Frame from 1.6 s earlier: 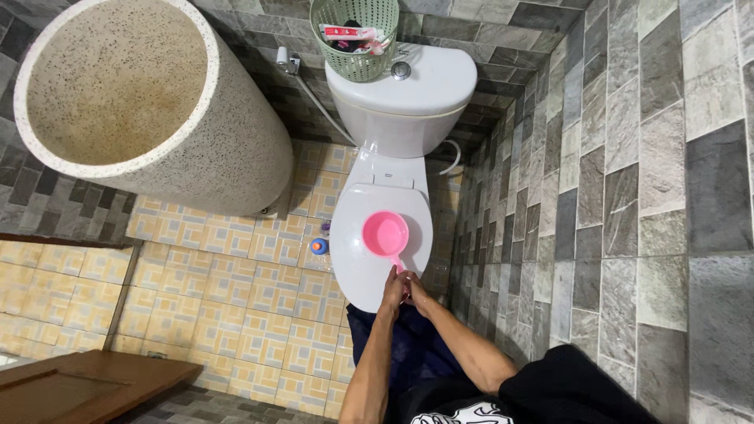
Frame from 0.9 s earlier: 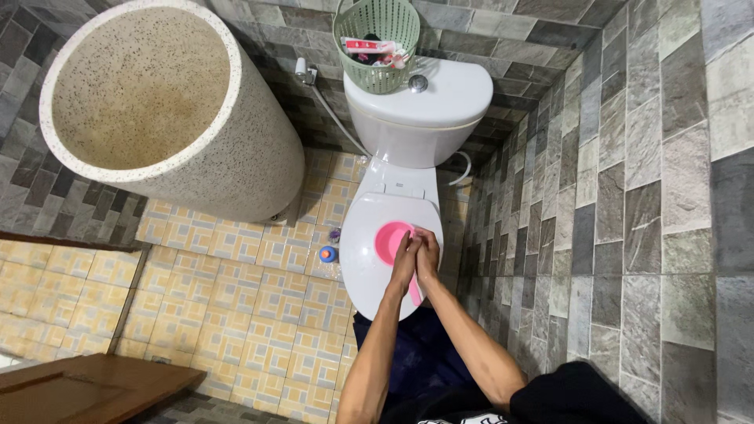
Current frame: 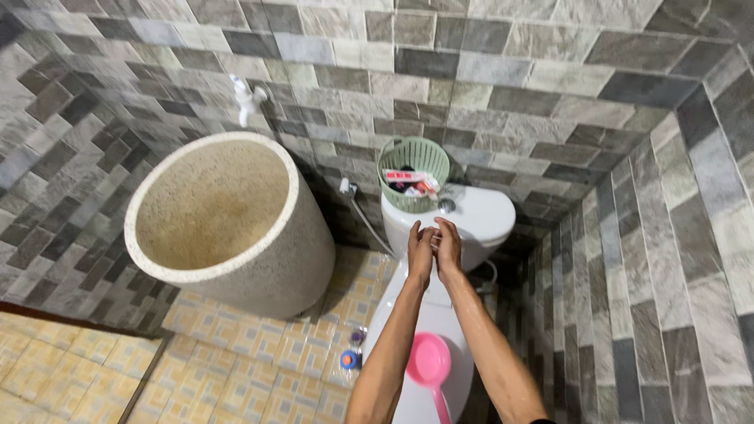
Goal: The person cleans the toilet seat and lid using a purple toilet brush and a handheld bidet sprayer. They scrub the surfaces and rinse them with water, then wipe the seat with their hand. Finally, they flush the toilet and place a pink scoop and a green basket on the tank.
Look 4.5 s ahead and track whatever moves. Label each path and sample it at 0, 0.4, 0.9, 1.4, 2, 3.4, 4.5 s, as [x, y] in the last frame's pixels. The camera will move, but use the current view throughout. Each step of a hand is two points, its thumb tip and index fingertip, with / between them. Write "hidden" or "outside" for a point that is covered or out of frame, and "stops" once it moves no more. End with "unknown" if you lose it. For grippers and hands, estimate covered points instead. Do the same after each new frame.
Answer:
green basket with toiletries: [412, 175] [415, 172] [417, 174] [404, 174] [371, 297] [378, 350] [389, 347]
left hand: [429, 231]/[419, 223] [420, 186]/[399, 194] [412, 194]/[391, 195] [398, 207]/[376, 202] [366, 331]/[352, 318] [386, 376]/[355, 374] [423, 265]/[427, 261]
right hand: [442, 223]/[437, 220] [449, 183]/[437, 191] [436, 187]/[433, 193] [426, 203]/[425, 204] [393, 329]/[392, 323] [399, 376]/[407, 365] [425, 257]/[433, 250]

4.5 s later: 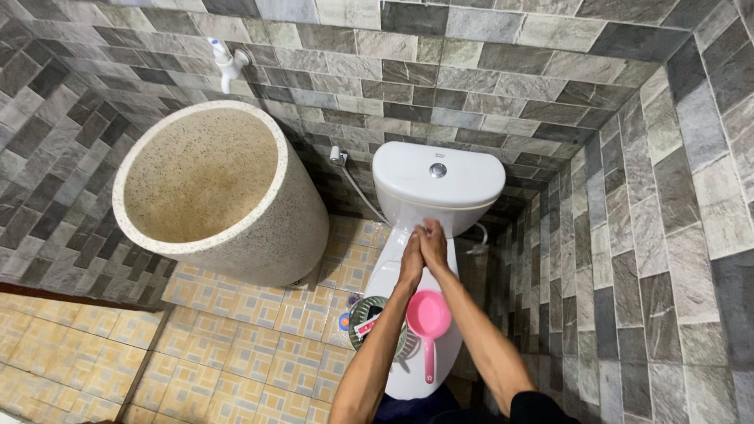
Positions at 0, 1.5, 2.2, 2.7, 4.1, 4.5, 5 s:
left hand: [415, 236]/[419, 231] [445, 213]/[422, 203] [449, 199]/[434, 181] [448, 192]/[434, 180] [415, 245]/[401, 229] [392, 229]/[379, 216] [348, 184]/[334, 170]
right hand: [417, 227]/[425, 220] [424, 211]/[437, 185] [421, 202]/[433, 181] [420, 193]/[430, 181] [413, 253]/[419, 228] [395, 233]/[393, 210] [351, 191]/[353, 169]

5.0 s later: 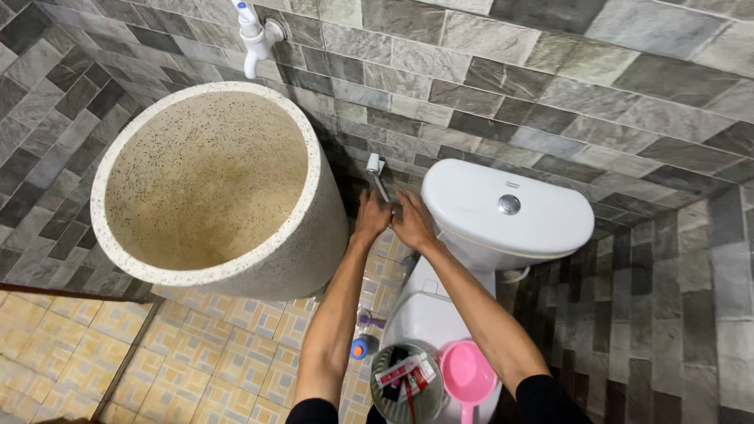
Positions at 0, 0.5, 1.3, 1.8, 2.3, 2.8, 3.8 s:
white handheld bidet sprayer: [375, 167] [373, 170] [366, 143] [388, 204] [420, 279] [447, 279] [430, 254]
left hand: [388, 205]/[372, 184] [380, 176]/[363, 161] [374, 147]/[364, 142] [400, 203]/[386, 199] [394, 275]/[411, 272] [418, 293]/[436, 284] [416, 258]/[434, 257]
right hand: [394, 219]/[399, 189] [385, 206]/[391, 178] [390, 190]/[402, 167] [386, 218]/[383, 221] [407, 295]/[427, 277] [429, 292]/[451, 284] [452, 225]/[463, 202]

